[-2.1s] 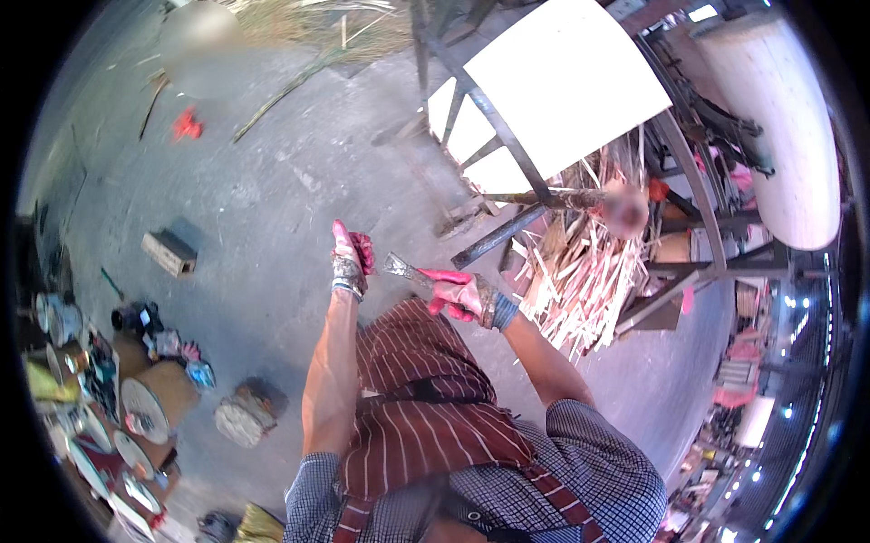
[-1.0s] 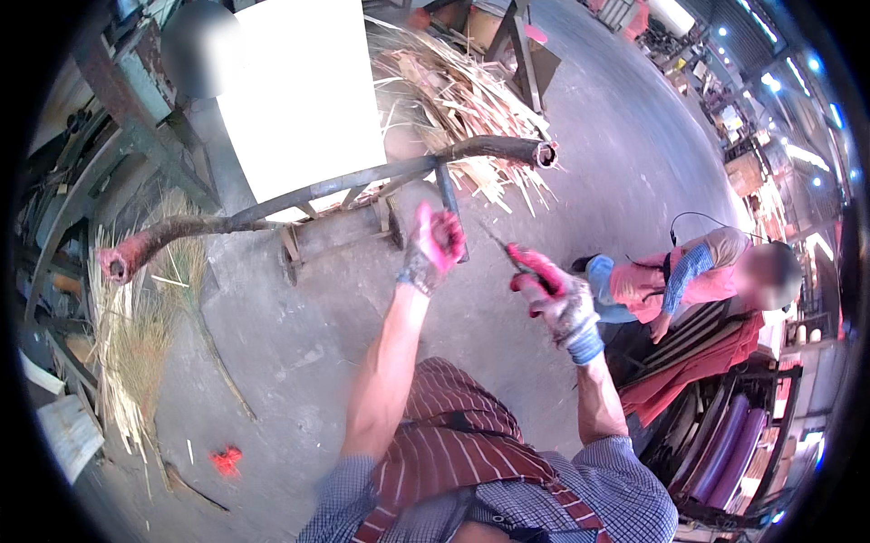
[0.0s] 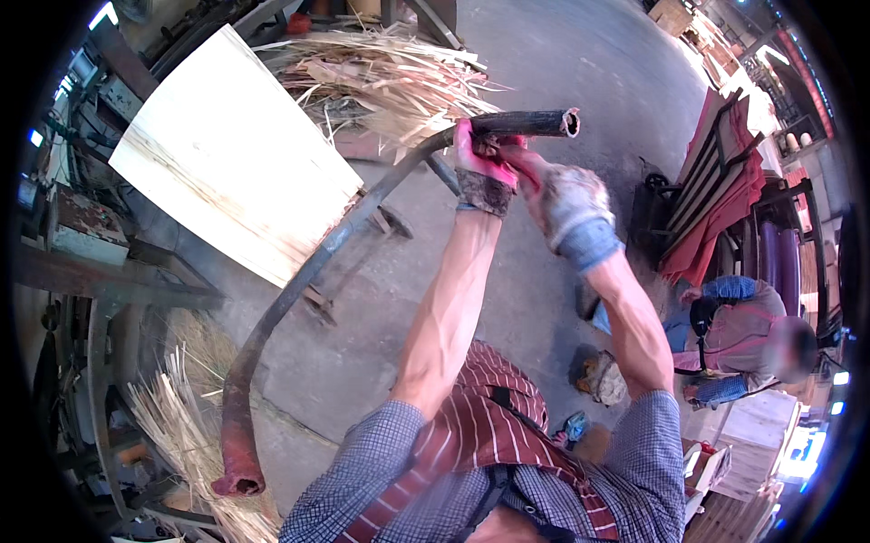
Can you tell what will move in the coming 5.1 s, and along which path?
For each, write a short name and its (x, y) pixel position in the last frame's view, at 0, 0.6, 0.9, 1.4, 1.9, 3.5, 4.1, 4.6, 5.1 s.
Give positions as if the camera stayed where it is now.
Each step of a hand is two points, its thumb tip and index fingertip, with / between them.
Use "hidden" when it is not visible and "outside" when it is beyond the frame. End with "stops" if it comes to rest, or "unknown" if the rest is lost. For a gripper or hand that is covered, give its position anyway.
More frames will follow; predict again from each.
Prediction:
metal scraper: (500, 149) (561, 160) (594, 168) (590, 153) (586, 140) hidden hidden hidden hidden
clump of pink glue scrapings: (487, 148) hidden hidden hidden (505, 119) hidden hidden hidden (500, 131)
left hand: (457, 121)/(493, 117) (446, 114)/(487, 112) (475, 130)/(513, 131) (508, 130)/(557, 139) (452, 102)/(502, 84) (446, 100)/(481, 88) (437, 93)/(460, 87) (452, 93)/(472, 88) (473, 93)/(501, 89)
right hand: (531, 176)/(518, 158) (516, 173)/(508, 159) (622, 227)/(610, 193) (509, 139)/(502, 144) (624, 207)/(625, 180) (555, 144)/(548, 140) (584, 121)/(569, 95) (559, 102)/(549, 98) (561, 117)/(548, 106)

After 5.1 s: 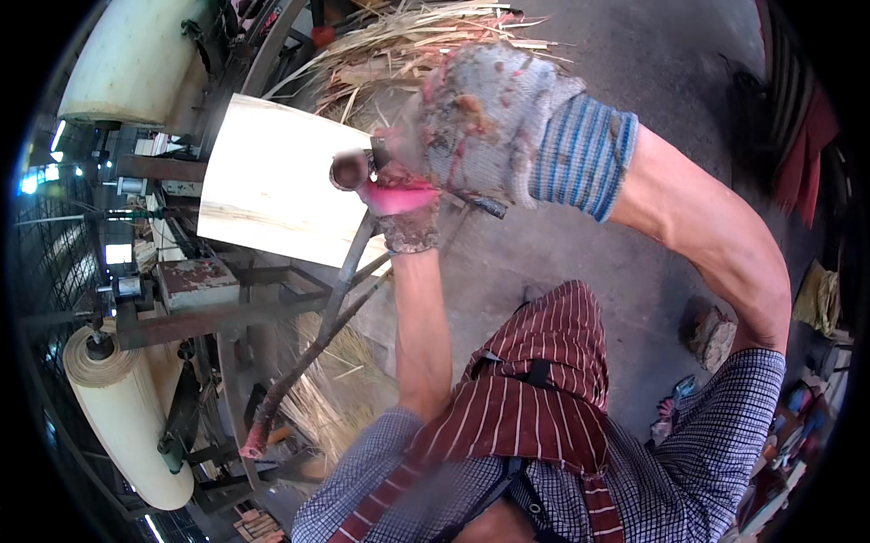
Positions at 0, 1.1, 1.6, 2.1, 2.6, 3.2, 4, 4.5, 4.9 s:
metal scraper: hidden hidden hidden hidden (335, 223) (380, 254) (361, 317) (364, 347) (339, 365)
clump of pink glue scrapings: (401, 175) (354, 237) (369, 245) (372, 234) (375, 222) hidden hidden (339, 402) (265, 434)
left hand: (350, 157)/(383, 128) (316, 238)/(335, 196) (339, 241)/(354, 210) (327, 226)/(343, 199) (342, 206)/(360, 193) (297, 263)/(317, 273) (264, 313)/(296, 323) (326, 418)/(323, 402) (264, 445)/(254, 436)
right hand: (419, 158)/(418, 136) (333, 219)/(344, 203) (354, 239)/(358, 230) (355, 267)/(359, 251) (362, 241)/(364, 223) (434, 260)/(402, 241) (407, 316)/(378, 301) (384, 345)/(370, 337) (356, 368)/(347, 357)

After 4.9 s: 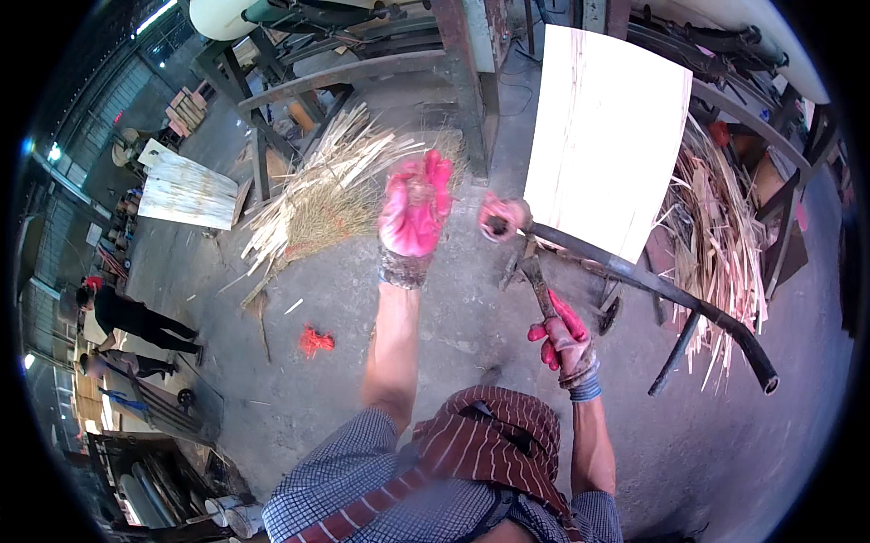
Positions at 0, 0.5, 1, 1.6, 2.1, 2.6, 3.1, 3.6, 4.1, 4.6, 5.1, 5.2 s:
metal scraper: (540, 288) (539, 278) (580, 272) (583, 322) (523, 345) (485, 346) (477, 281) (534, 248) (534, 245) (535, 264) (527, 271) (517, 277)
clump of pink glue scrapings: (420, 190) (444, 166) hidden hidden hidden hidden hidden hidden hidden (561, 322) (544, 331) (532, 325)
left hand: (395, 189)/(405, 168) (435, 150)/(444, 137) (491, 79)/(514, 77) (639, 190)/(655, 224) (587, 275)/(587, 305) (581, 283)/(572, 295) (656, 300)/(652, 351) (480, 341)/(488, 333) (497, 309)/(510, 333) (504, 325)/(515, 319) (509, 319)/(513, 335) (497, 313)/(503, 336)
right hand: (553, 320)/(548, 295) (551, 304)/(547, 284) (559, 320)/(563, 309) (560, 335)/(576, 334) (514, 338)/(529, 361) (461, 318)/(476, 355) (456, 245)/(467, 284) (515, 218)/(524, 250) (513, 212)/(526, 249) (517, 227)/(528, 271) (508, 241)/(520, 284) (499, 249)/(507, 294)

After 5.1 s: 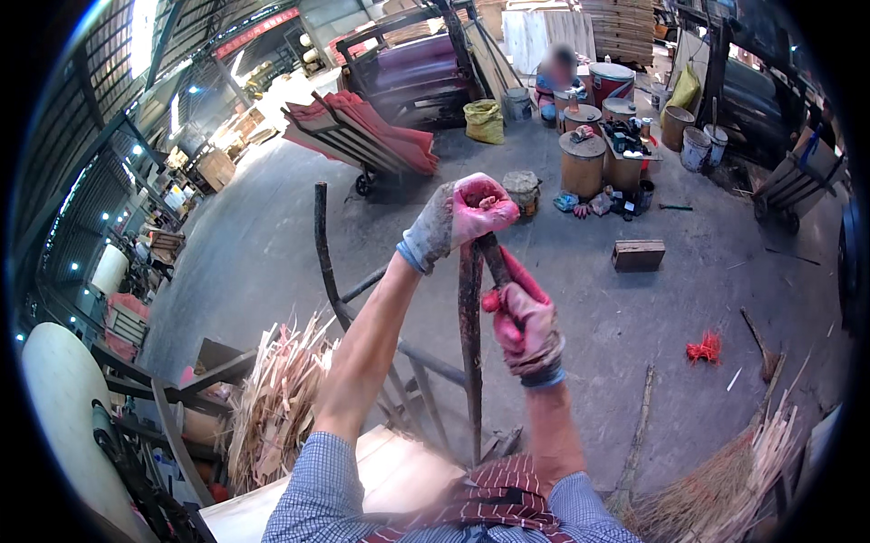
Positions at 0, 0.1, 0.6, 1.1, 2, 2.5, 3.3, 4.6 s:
metal scraper: (493, 258) (502, 255) (487, 353) (490, 280) (497, 265) (500, 349) (497, 266) (501, 240)
clump of pink glue scrapings: (484, 202) (491, 204) (475, 186) (475, 186) (474, 186) (481, 186) (478, 195) hidden
left hand: (507, 213)/(504, 204) (515, 214)/(510, 201) (495, 195)/(503, 187) (488, 189)/(498, 194) (493, 185)/(503, 188) (504, 194)/(503, 194) (500, 204)/(499, 208) (504, 179)/(506, 193)
right hand: (508, 287)/(501, 258) (516, 279)/(511, 251) (510, 382)/(498, 356) (513, 315)/(494, 296) (508, 305)/(494, 299) (528, 376)/(505, 357) (519, 283)/(511, 290) (510, 283)/(508, 269)

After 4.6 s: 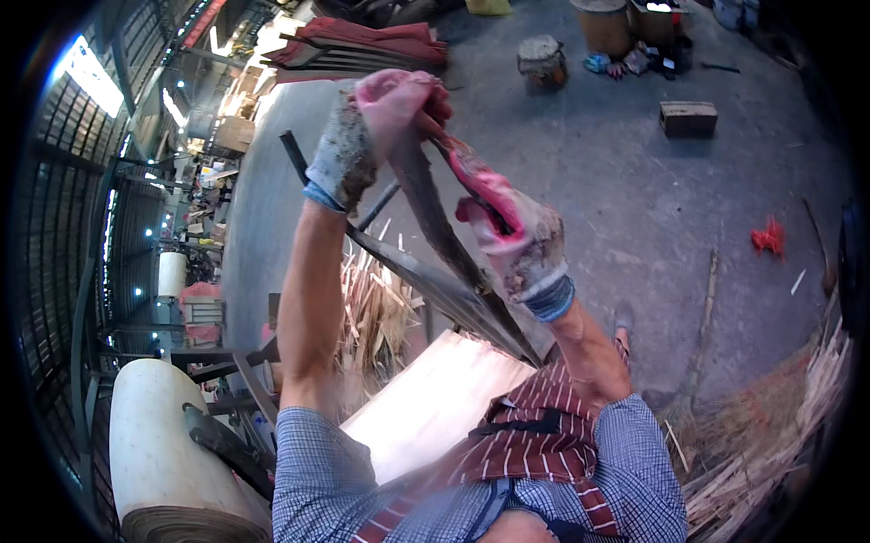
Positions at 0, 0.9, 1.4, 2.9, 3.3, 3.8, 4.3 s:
metal scraper: (453, 153) (481, 269) (434, 177) (419, 214) (401, 218) (451, 204) (453, 205)
clump of pink glue scrapings: hidden (391, 96) (355, 102) hidden hidden (409, 114) hidden
left hand: (423, 77)/(443, 90) (427, 102)/(424, 102) (384, 96)/(392, 88) (350, 113)/(382, 100) (358, 90)/(371, 78) (377, 80)/(407, 86) (371, 83)/(399, 82)
right hand: (479, 208)/(470, 190) (505, 303)/(508, 289) (476, 218)/(470, 199) (437, 258)/(441, 212) (419, 249)/(421, 201) (471, 240)/(470, 189) (466, 250)/(471, 198)

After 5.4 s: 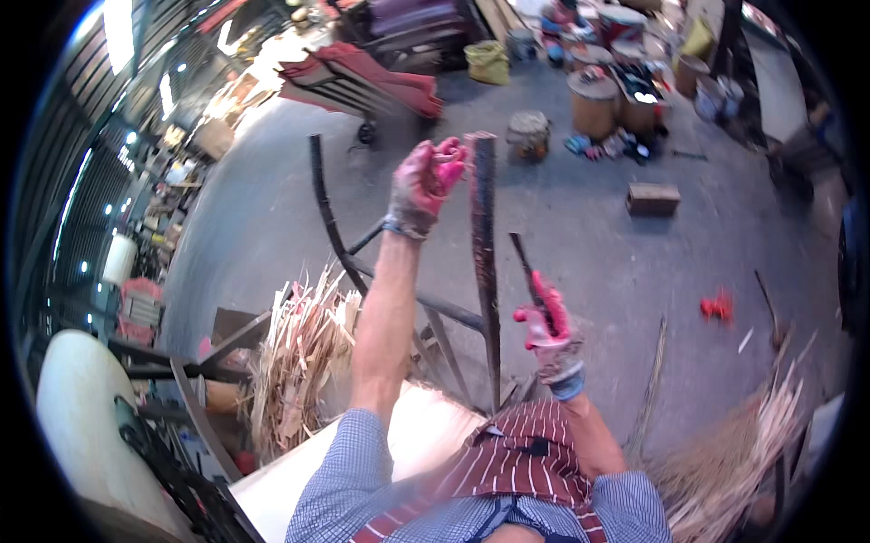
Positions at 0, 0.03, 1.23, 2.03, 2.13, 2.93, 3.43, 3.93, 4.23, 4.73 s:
metal scraper: (529, 273) (525, 279) (497, 288) (479, 282) (477, 253) (484, 224) (500, 227) (522, 239) (531, 286) (501, 293)
clump of pink glue scrapings: (439, 168) (439, 176) (467, 229) (461, 199) (463, 197) (459, 167) (456, 147) (418, 196) (445, 235) hidden
left hand: (436, 146)/(448, 146) (438, 148)/(450, 145) (455, 201)/(464, 199) (419, 175)/(453, 158) (416, 171)/(452, 153) (422, 143)/(446, 162) (434, 117)/(448, 126) (385, 158)/(406, 178) (419, 207)/(441, 213) (465, 193)/(485, 200)
right hand: (537, 317)/(546, 284) (531, 317)/(540, 286) (512, 333)/(517, 314) (498, 314)/(500, 291) (497, 292)/(499, 271) (501, 260)/(494, 235) (521, 250)/(514, 228) (544, 273)/(529, 243) (551, 326)/(540, 289) (497, 313)/(509, 279)

